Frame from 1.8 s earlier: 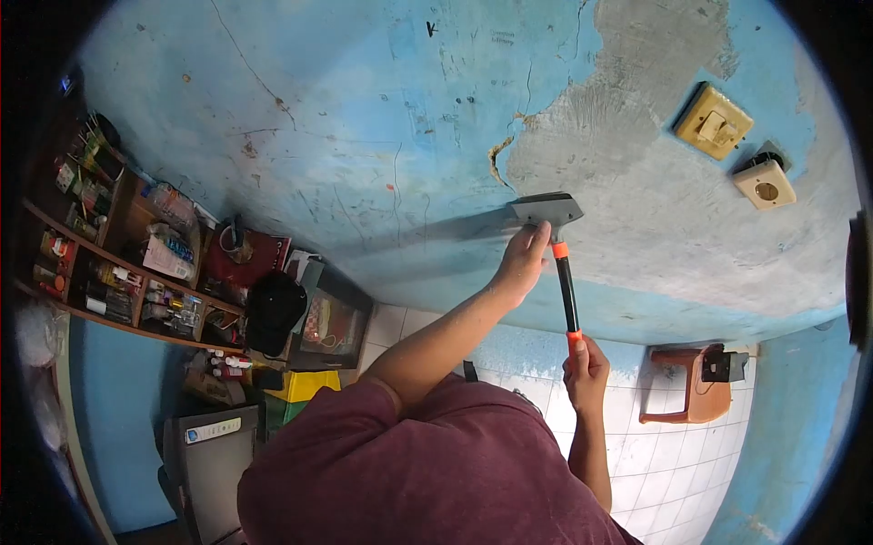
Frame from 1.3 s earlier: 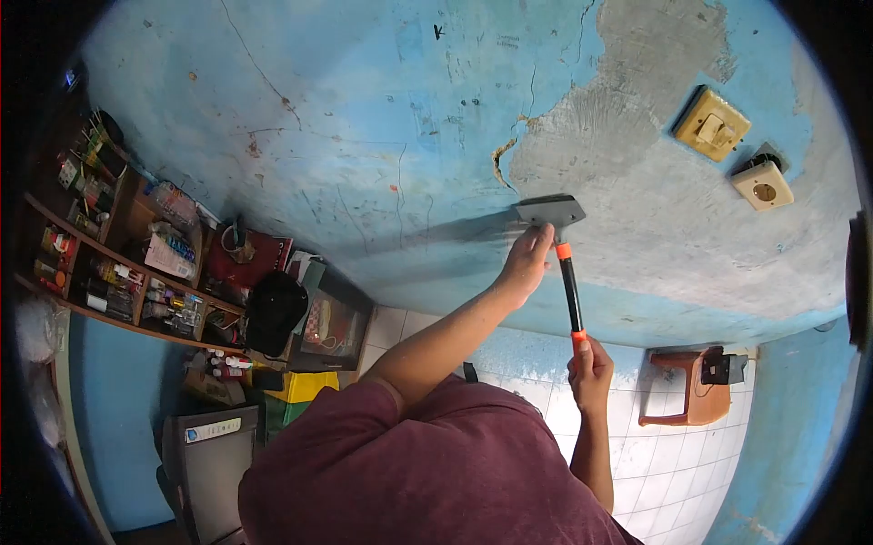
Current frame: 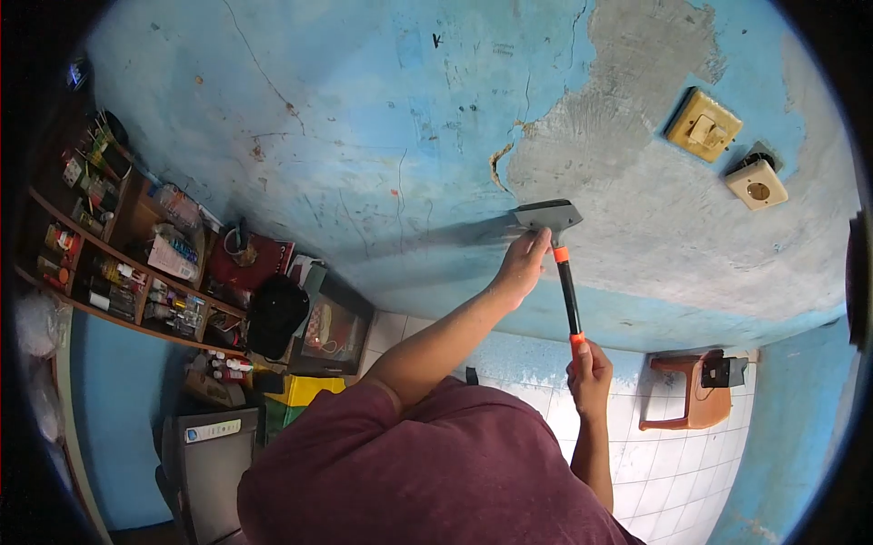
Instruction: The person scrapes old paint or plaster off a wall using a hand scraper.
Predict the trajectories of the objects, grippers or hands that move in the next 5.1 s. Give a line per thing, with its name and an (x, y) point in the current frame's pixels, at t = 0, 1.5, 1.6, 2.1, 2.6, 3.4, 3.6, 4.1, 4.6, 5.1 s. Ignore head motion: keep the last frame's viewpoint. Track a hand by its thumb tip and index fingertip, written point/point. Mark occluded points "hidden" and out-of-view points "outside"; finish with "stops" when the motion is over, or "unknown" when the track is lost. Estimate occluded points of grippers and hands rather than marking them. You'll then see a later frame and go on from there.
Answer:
scraper with grey head and orange-black handle: (566, 281) (568, 275) (572, 275) (574, 273) (574, 270) (576, 273) (566, 289) (561, 287) (547, 282) (552, 270)
left hand: (547, 230)/(552, 239) (542, 222)/(555, 231) (544, 224)/(558, 233) (540, 220)/(557, 227) (542, 221)/(557, 225) (546, 221)/(564, 231) (540, 228)/(562, 240) (537, 245)/(558, 240) (532, 240)/(551, 242) (534, 223)/(556, 234)
right hand: (582, 343)/(569, 342) (589, 339)/(578, 336) (591, 339)/(581, 335) (593, 339)/(584, 335) (599, 335)/(590, 333) (598, 340)/(587, 334) (589, 353)/(571, 349) (573, 355)/(575, 345) (558, 352)/(554, 346) (561, 345)/(560, 335)

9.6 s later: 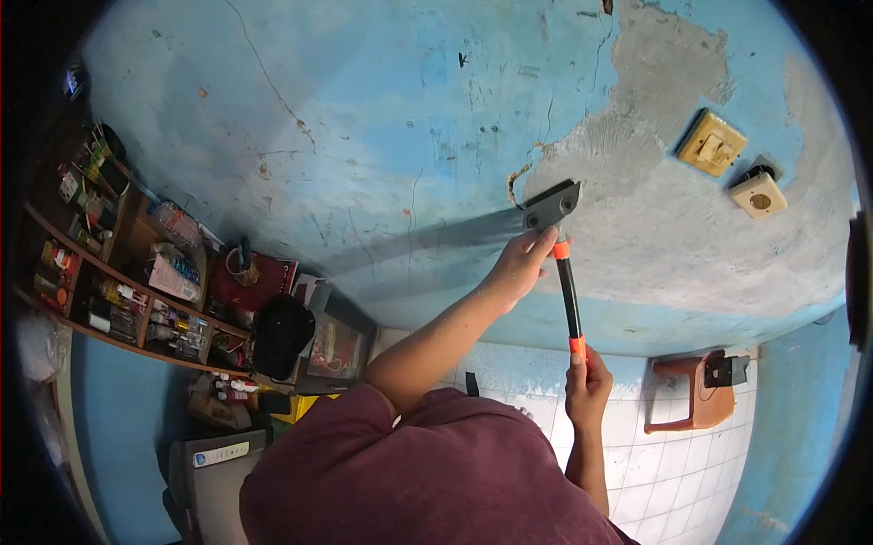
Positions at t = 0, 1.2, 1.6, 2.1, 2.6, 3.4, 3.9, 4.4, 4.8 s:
scraper with grey head and orange-black handle: (567, 279) (565, 269) (568, 261) (573, 269) (577, 259) (580, 255) (596, 259) (615, 235) (627, 235)
left hand: (552, 231)/(565, 242) (551, 213)/(567, 230) (554, 203)/(572, 222) (562, 207)/(575, 224) (565, 199)/(579, 219) (572, 192)/(584, 213) (592, 189)/(602, 208) (615, 165)/(623, 184) (626, 161)/(633, 181)
right hand: (576, 354)/(572, 346) (571, 347)/(562, 339) (570, 343)/(560, 335) (578, 345)/(568, 335) (579, 342)/(568, 333) (583, 341)/(571, 332) (593, 341)/(577, 333) (610, 334)/(587, 323) (621, 333)/(597, 322)

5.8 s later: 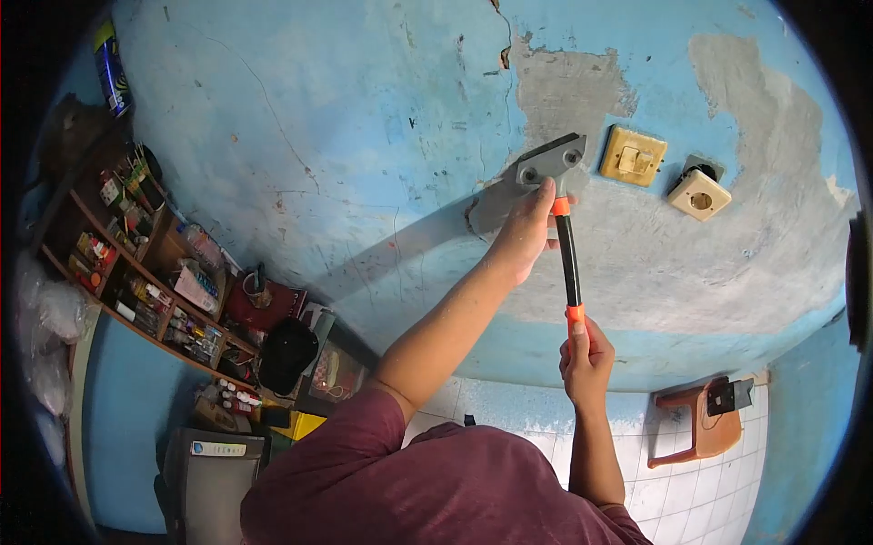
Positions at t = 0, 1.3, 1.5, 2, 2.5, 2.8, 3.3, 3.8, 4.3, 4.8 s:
scraper with grey head and orange-black handle: (567, 244) (575, 224) (576, 202) (577, 211) (610, 169) (624, 171) (639, 177) (650, 163) (651, 171) (656, 157)
left hand: (551, 177)/(569, 194) (553, 146)/(579, 174) (553, 136)/(579, 163) (558, 138)/(583, 168) (596, 87)/(622, 131) (617, 87)/(635, 133) (629, 87)/(645, 135) (637, 81)/(655, 127) (638, 84)/(653, 125) (635, 76)/(653, 119)
right hand: (582, 319)/(568, 311) (589, 310)/(573, 303) (587, 300)/(571, 294) (588, 300)/(567, 296) (611, 280)/(597, 263) (621, 285)/(608, 261) (640, 284)/(626, 259) (650, 275)/(637, 252) (658, 278)/(641, 258) (663, 273)/(648, 252)

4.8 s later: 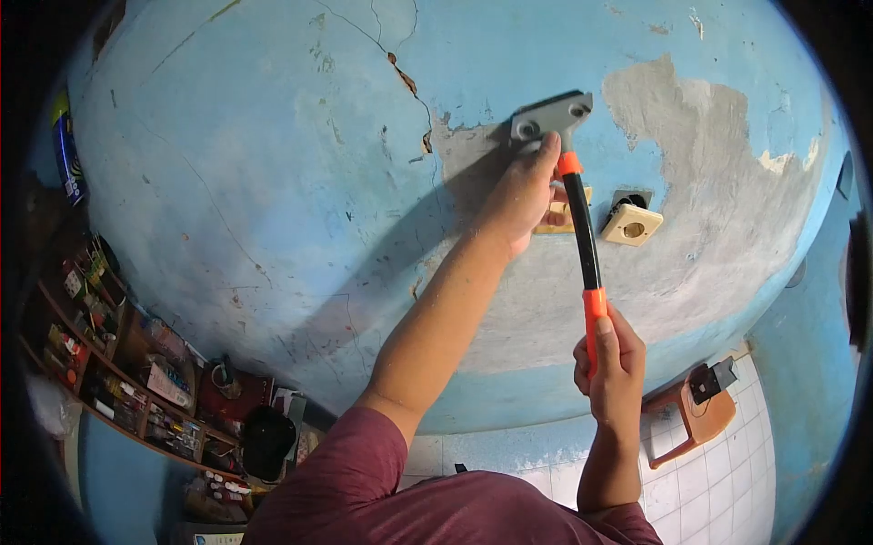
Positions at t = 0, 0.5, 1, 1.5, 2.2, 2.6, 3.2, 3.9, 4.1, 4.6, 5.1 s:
scraper with grey head and orange-black handle: (580, 213) (575, 221) (573, 217) (566, 214) (567, 211) (562, 212) (556, 213) (548, 214) (541, 240) (537, 218) (524, 244)
left hand: (551, 138)/(573, 173) (547, 141)/(571, 176) (541, 137)/(566, 170) (539, 138)/(565, 174) (534, 135)/(562, 170) (530, 134)/(559, 168) (523, 135)/(554, 168) (513, 136)/(544, 169) (512, 152)/(542, 187) (502, 138)/(536, 174) (498, 156)/(527, 190)
right hand: (602, 318)/(586, 299) (603, 323)/(585, 303) (596, 322)/(576, 304) (590, 321)/(573, 305) (586, 321)/(572, 303) (582, 323)/(568, 303) (575, 322)/(559, 306) (569, 324)/(553, 308) (561, 337)/(546, 321) (557, 326)/(539, 310) (544, 340)/(532, 322)

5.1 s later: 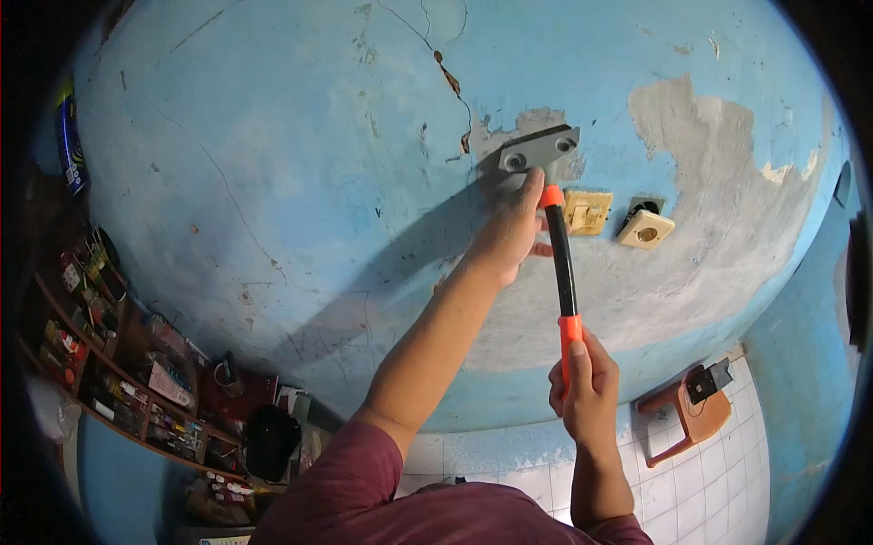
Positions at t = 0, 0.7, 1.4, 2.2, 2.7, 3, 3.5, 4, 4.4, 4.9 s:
scraper with grey head and orange-black handle: (559, 245) (557, 244) (555, 235) (543, 211) (534, 240) (527, 245) (532, 236) (527, 248) (530, 243) (543, 229)
left hand: (537, 161)/(559, 194) (533, 163)/(558, 194) (528, 154)/(552, 188) (518, 136)/(545, 174) (516, 152)/(539, 185) (512, 164)/(533, 193) (515, 157)/(538, 192) (515, 161)/(536, 193) (515, 157)/(536, 188) (526, 147)/(549, 179)
right hand: (579, 335)/(563, 319) (577, 337)/(560, 322) (570, 331)/(556, 314) (555, 319)/(541, 303) (544, 339)/(529, 322) (534, 345)/(521, 329) (537, 336)/(525, 320) (535, 343)/(520, 326) (537, 341)/(522, 324) (552, 328)/(533, 314)

